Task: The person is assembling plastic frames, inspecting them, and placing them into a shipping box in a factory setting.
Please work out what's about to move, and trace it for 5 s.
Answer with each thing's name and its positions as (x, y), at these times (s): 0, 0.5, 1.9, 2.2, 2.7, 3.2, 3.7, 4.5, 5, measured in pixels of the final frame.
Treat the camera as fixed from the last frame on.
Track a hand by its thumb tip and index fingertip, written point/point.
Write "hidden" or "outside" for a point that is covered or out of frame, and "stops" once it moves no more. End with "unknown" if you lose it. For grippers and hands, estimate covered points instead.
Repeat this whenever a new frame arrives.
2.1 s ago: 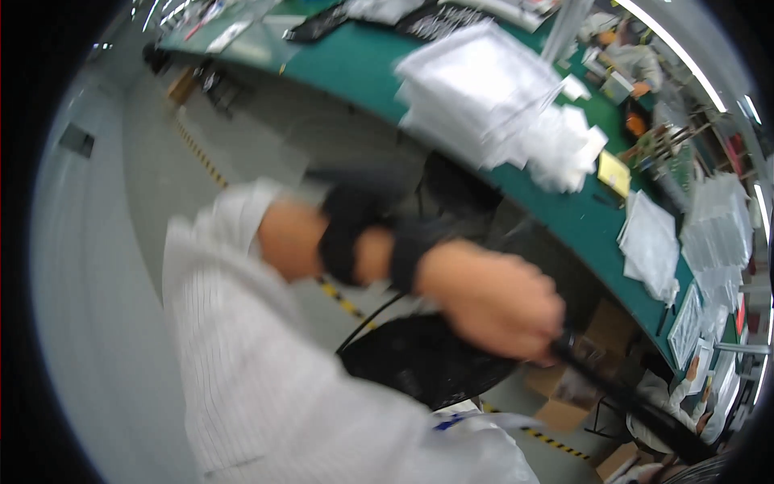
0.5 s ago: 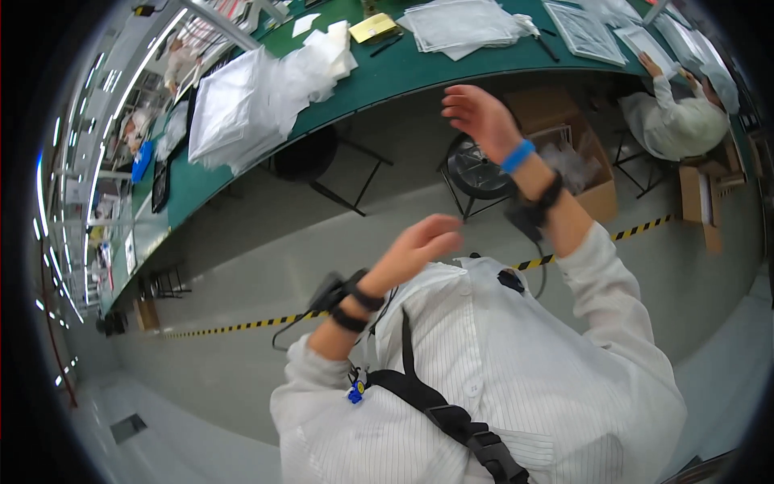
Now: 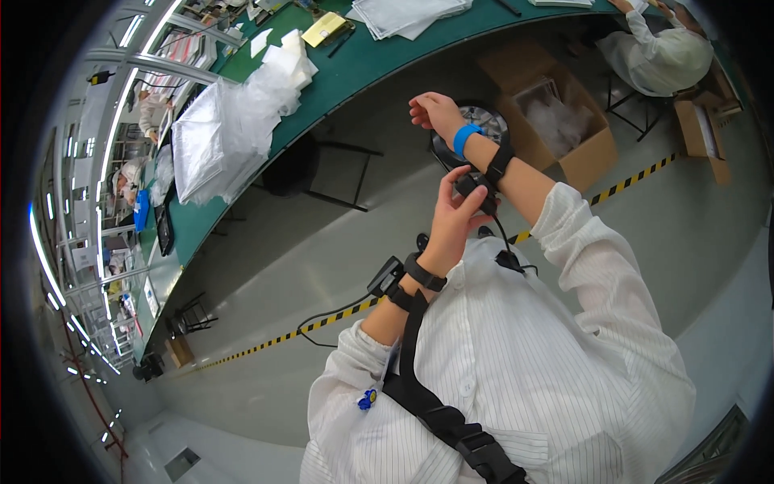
black wrist camera with strap and cable: (475, 190) (476, 185) (479, 250) (435, 283) (318, 320) (236, 314) (234, 328) (232, 343) (232, 343)
black wrist camera with strap and cable: (389, 280) (404, 276) (393, 320) (355, 354) (288, 388) (243, 382) (237, 363) (188, 346) (195, 344)
left hand: (481, 187)/(473, 173) (500, 188)/(473, 169) (478, 236)/(478, 235) (414, 280)/(417, 265) (283, 332)/(288, 315) (215, 328)/(222, 322) (211, 331)/(212, 327) (193, 309)/(194, 306) (218, 325)/(219, 322)
right hand: (418, 97)/(409, 104) (421, 97)/(413, 103) (493, 253)/(476, 223) (442, 305)/(439, 293) (295, 363)/(290, 348) (232, 325)/(233, 321) (201, 314)/(209, 319) (188, 337)/(187, 333) (196, 339)/(197, 334)

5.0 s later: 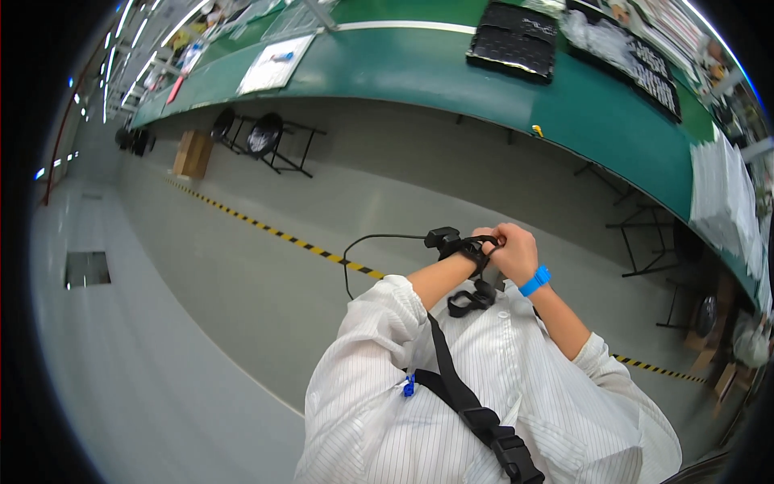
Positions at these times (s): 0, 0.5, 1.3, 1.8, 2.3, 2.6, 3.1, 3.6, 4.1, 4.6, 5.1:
black wrist camera with strap and cable: (449, 241) (513, 256) (539, 293) (575, 278) (599, 305) (610, 317) (624, 334) (670, 156) (609, 106) (613, 109) hidden
left hand: (503, 250)/(499, 245) (547, 274)/(544, 266) (574, 286)/(585, 274) (549, 292)/(548, 260) (367, 375)/(359, 359) (363, 403)/(356, 389) (426, 261)/(429, 257) (545, 279)/(575, 210) (724, 196)/(715, 163) (767, 236)/(752, 212) (761, 204)/(738, 200)
right hand: (485, 244)/(495, 239) (544, 268)/(553, 265) (584, 284)/(584, 278) (584, 286)/(583, 265) (531, 314)/(528, 321) (541, 365)/(534, 373) (636, 329)/(623, 337) (687, 152)/(680, 162) (601, 95)/(610, 98) (582, 132)/(575, 130) (764, 193)/(757, 190)

